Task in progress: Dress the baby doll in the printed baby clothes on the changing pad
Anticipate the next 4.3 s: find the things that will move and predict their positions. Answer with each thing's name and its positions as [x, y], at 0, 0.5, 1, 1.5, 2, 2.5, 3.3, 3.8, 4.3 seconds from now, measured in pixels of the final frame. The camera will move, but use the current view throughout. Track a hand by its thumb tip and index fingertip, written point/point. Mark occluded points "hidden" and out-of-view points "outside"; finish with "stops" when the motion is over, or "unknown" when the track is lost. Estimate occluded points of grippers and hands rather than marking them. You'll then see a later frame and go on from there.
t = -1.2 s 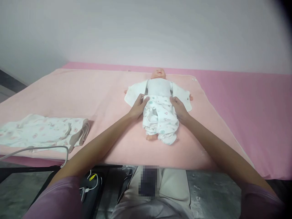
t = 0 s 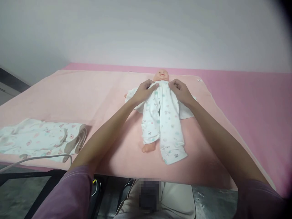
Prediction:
white printed baby pants: [162, 117] [162, 117] [161, 116] [163, 123] [162, 135] [161, 122] [160, 133] stops
left hand: [160, 86]/[154, 89] [152, 83]/[148, 89] [149, 112]/[144, 108] [144, 138]/[141, 138] [136, 157]/[135, 148] unknown
right hand: [167, 83]/[172, 90] [175, 83]/[176, 92] [161, 127]/[158, 127] [155, 141]/[155, 139] [164, 157]/[163, 146] [179, 120]/[175, 120] [191, 92]/[195, 96] [178, 101]/[178, 103] [163, 97]/[173, 99]

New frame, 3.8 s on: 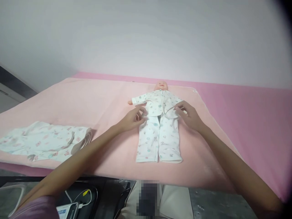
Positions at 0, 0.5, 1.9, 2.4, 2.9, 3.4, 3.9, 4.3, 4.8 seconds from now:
white printed baby pants: [159, 136] [159, 136] [159, 136] [159, 136] [159, 136] [159, 136] [159, 136] [159, 136] [161, 153]
white printed baby shirt: [159, 103] [160, 105] [161, 105] [161, 105] [160, 105] [161, 104] [161, 104] [161, 107] [162, 112]
left hand: [146, 117]/[146, 114] [163, 98]/[158, 100] [163, 104]/[161, 105] [166, 105]/[156, 107] [167, 105]/[158, 106] [156, 105]/[155, 101] [147, 114]/[148, 112] [144, 120]/[140, 119] [148, 155]/[141, 144]
right hand: [175, 110]/[175, 111] [163, 106]/[171, 107] [162, 105]/[165, 104] [159, 104]/[167, 104] [163, 103]/[166, 106] [167, 107]/[169, 107] [172, 118]/[169, 118] [178, 123]/[184, 128] [174, 161]/[176, 153]

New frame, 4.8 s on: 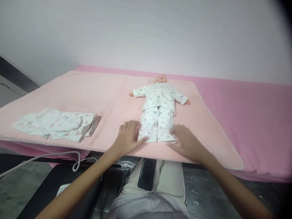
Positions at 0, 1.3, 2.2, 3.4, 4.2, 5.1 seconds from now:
white printed baby pants: [158, 123] [163, 117] [159, 122] [157, 125] stops
left hand: [147, 135]/[141, 127] [150, 128]/[153, 119] [139, 139]/[139, 133] [162, 89]/[155, 90] stops
right hand: [169, 140]/[172, 134] [191, 122]/[172, 119] [176, 136]/[179, 140] [163, 89]/[162, 86] stops

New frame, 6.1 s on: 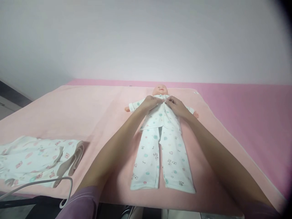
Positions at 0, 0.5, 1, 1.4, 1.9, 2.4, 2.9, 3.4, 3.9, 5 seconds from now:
left hand: [166, 101]/[162, 102] [166, 101]/[157, 105] [160, 99]/[159, 97] [161, 94]/[161, 95] [162, 94]/[162, 97] [163, 95]/[161, 97] [161, 98]/[158, 94] [161, 97]/[159, 96] [135, 100]/[135, 98] [129, 100]/[127, 96]
right hand: [165, 100]/[166, 104] [164, 99]/[167, 103] [166, 100]/[168, 98] [163, 95]/[164, 95] [161, 94]/[163, 95] [163, 95]/[163, 94] [161, 97]/[162, 95] [162, 98]/[165, 97] [188, 104]/[185, 100] [200, 119]/[194, 111]

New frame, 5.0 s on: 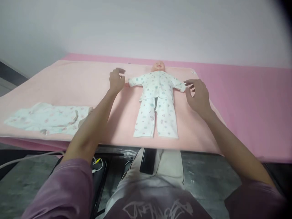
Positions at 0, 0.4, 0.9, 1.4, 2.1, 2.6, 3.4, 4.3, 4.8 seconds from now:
black smartphone: [148, 161] [148, 161] [150, 157] [152, 158] [154, 156] stops
left hand: [128, 75]/[126, 71] [139, 176]/[138, 166] [144, 158]/[146, 154] [146, 156]/[149, 148] [148, 155]/[151, 146] [148, 155]/[151, 145] [149, 156]/[151, 146] [148, 160]/[149, 145] [148, 160]/[150, 145]
right hand: [187, 91]/[184, 85] [161, 168]/[163, 166] [146, 167]/[154, 162] [149, 168]/[153, 154] [154, 167]/[158, 148] [155, 164]/[158, 147] [158, 153]/[157, 149] [151, 167]/[158, 147] [155, 162]/[158, 147]

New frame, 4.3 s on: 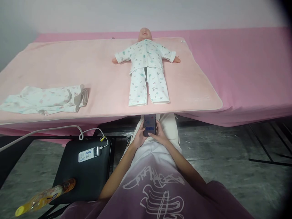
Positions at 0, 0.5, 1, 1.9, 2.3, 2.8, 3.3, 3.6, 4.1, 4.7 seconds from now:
right hand: [149, 133]/[153, 119] [152, 129]/[153, 118] [149, 133]/[153, 119] [154, 127]/[153, 120] stops

